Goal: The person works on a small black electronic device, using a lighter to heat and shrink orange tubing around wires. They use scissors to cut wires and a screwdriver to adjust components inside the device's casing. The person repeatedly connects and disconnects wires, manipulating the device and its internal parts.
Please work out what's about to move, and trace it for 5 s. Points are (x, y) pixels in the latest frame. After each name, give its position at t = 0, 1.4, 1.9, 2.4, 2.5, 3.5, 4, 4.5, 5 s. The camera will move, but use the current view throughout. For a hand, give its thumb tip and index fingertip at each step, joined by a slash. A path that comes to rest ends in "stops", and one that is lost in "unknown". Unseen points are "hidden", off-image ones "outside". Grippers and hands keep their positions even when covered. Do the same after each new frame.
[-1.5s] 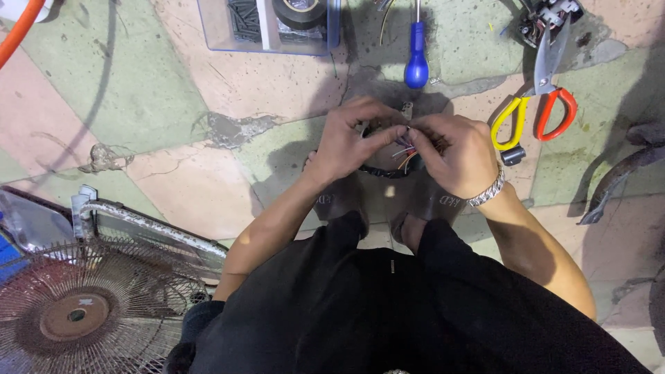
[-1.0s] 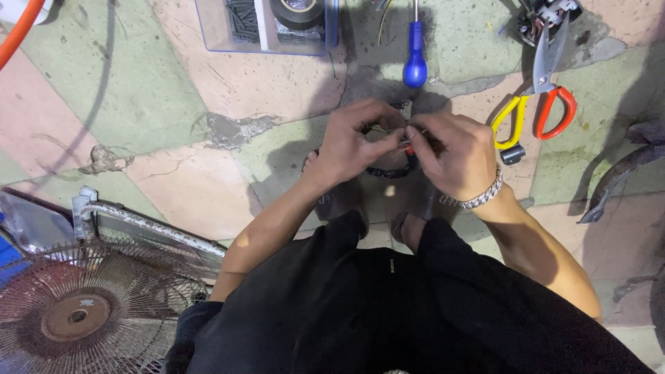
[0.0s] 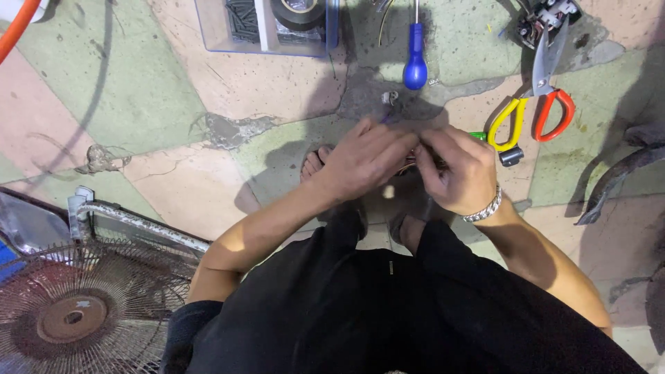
black handlebar switch with red button and wire harness: (403, 158) (412, 156) (415, 150) (410, 150) (408, 150) (390, 147) stops
left hand: (407, 150)/(424, 134) (409, 157)/(424, 145) (410, 139)/(411, 135) (402, 130)/(404, 131) (401, 130)/(402, 132) (377, 131)/(387, 110) (392, 141)/(392, 132) (394, 132)/(398, 126) (399, 139)/(395, 116)
right hand: (417, 143)/(420, 138) (410, 145)/(417, 135) (406, 142)/(408, 135) (406, 136)/(406, 130) (405, 135)/(406, 128) (402, 119)/(403, 122) (396, 125)/(399, 125) (401, 126)/(404, 127) (405, 124)/(407, 125)

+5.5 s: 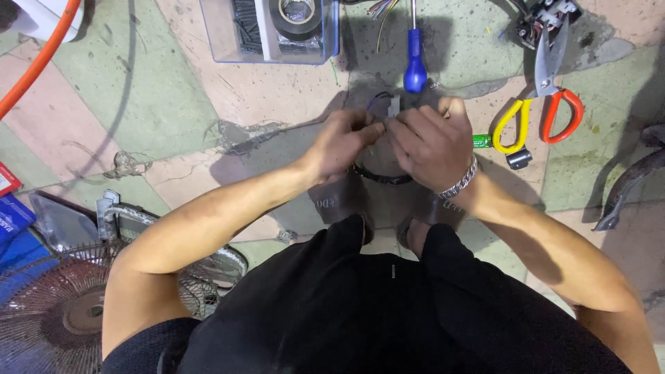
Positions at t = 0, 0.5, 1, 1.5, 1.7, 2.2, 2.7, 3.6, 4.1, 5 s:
black handlebar switch with red button and wire harness: (382, 145) (387, 149) (392, 153) (394, 155) (395, 157) (393, 158) (393, 158) (407, 145) (406, 151) (395, 152)
green lighter: (481, 141) (481, 141) (481, 141) (481, 141) (481, 141) (481, 141) (481, 141) (481, 141) (473, 142) (432, 127)
left hand: (383, 132)/(374, 147) (384, 125)/(379, 124) (391, 138)/(397, 123) (393, 142)/(394, 135) (392, 150)/(389, 145) (393, 148)/(395, 137) (396, 149)/(393, 145) (379, 125)/(380, 115) (381, 120)/(374, 120) (387, 120)/(384, 118)
right hand: (394, 123)/(389, 122) (392, 140)/(392, 125) (406, 139)/(409, 131) (406, 146)/(410, 138) (405, 152)/(406, 143) (407, 150)/(412, 144) (406, 149)/(412, 141) (598, 106)/(598, 99) (473, 157)/(479, 136) (429, 133)/(425, 118)

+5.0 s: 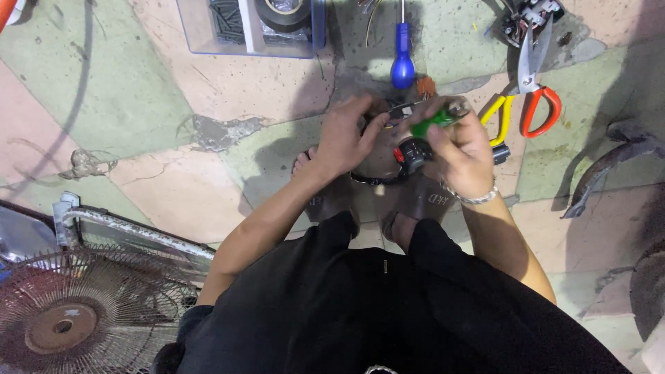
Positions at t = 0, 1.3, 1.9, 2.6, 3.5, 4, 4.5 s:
black handlebar switch with red button and wire harness: (395, 145) (394, 140) (395, 139) (394, 139) (394, 138) (407, 148) (418, 146)
green lighter: (436, 121) (412, 147) (411, 149) (414, 149) (412, 149) (572, 122) (639, 81)
left hand: (387, 113)/(383, 111) (393, 119)/(395, 117) (394, 119)/(393, 116) (392, 127)/(391, 122) (393, 120)/(395, 113) (391, 129)/(391, 118) (393, 126)/(386, 120)
right hand: (432, 127)/(427, 111) (418, 118)/(393, 138) (417, 122)/(394, 138) (416, 129)/(398, 142) (418, 123)/(396, 139) (570, 104)/(562, 96) (553, 98)/(587, 67)

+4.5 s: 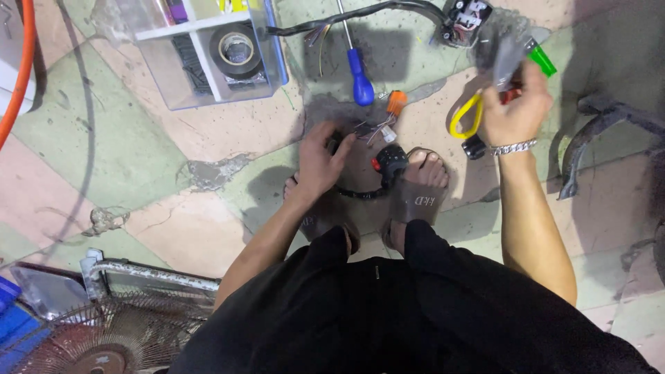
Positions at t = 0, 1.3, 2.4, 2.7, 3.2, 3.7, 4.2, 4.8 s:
open black switch housing with cable: (465, 21) (480, 79) (482, 77) (484, 78) (483, 76) (485, 79) (477, 88) (470, 101)
left hand: (350, 140)/(343, 136) (353, 144)/(348, 138) (352, 146)/(346, 143) (352, 146)/(345, 142) (355, 146)/(349, 138) (343, 120)/(334, 102) (310, 73)/(304, 59) (285, 83)/(277, 72)
right hand: (496, 87)/(517, 55) (451, 113)/(518, 41) (454, 122)/(516, 43) (457, 119)/(520, 43) (483, 98)/(496, 55) (480, 109)/(499, 56) (463, 130)/(496, 64) (454, 143)/(489, 70)

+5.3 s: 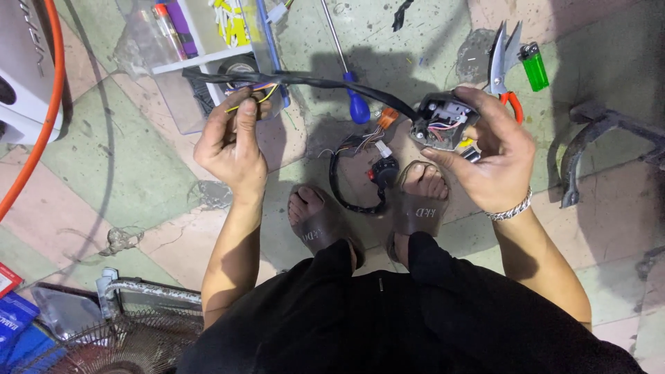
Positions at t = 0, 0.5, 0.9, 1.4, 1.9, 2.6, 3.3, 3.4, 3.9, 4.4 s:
open black switch housing with cable: (443, 122) (444, 123) (443, 140) (422, 184) (423, 111) (383, 87) (400, 121) (398, 127) (400, 139) (413, 113)
left hand: (250, 104)/(243, 93) (250, 107)/(243, 96) (251, 112)/(250, 104) (246, 110)/(252, 106) (240, 107)/(238, 101) (249, 109)/(247, 100) (208, 114)/(211, 107) (205, 114)/(212, 105) (205, 118)/(214, 108) (236, 111)/(236, 95)
right hand: (426, 157)/(460, 91) (427, 154)/(456, 94) (432, 143)/(461, 127) (419, 181)/(444, 187) (408, 156)/(414, 156) (373, 111)/(396, 65) (398, 151)/(425, 97) (396, 159)/(422, 101) (387, 172)/(424, 111) (405, 140)/(434, 95)

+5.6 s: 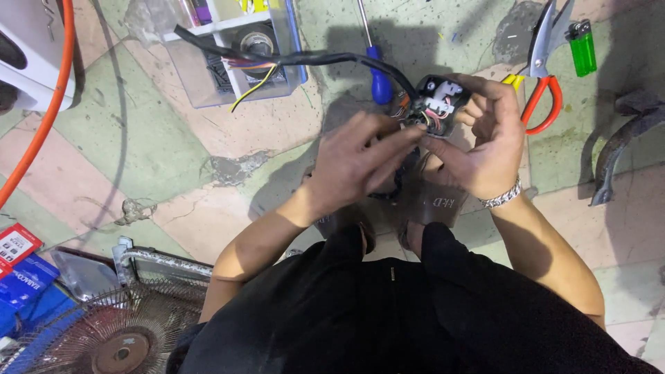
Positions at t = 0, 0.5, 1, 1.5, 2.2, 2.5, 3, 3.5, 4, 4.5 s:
black handlebar switch with red button and wire harness: (393, 171) (393, 171) (393, 171) (384, 147) stops
open black switch housing with cable: (436, 105) (431, 113) (488, 78) (498, 74) (504, 58) (493, 57) (480, 56) stops
left hand: (405, 145)/(419, 126) (399, 159)/(426, 133) (336, 127)/(336, 115) (355, 164)/(347, 162) (347, 144)/(340, 122) (354, 138)/(343, 116) (340, 119)/(341, 100) (382, 180)/(368, 161) (391, 192)/(396, 157) (324, 116)/(326, 98)
right hand: (424, 139)/(465, 84) (430, 144)/(460, 88) (458, 116)/(523, 62) (469, 108)/(531, 62) (476, 79)/(528, 52) (470, 77)/(518, 51) (449, 96)/(482, 72) (401, 130)/(414, 125) (410, 121)/(415, 117) (414, 122)/(415, 120)

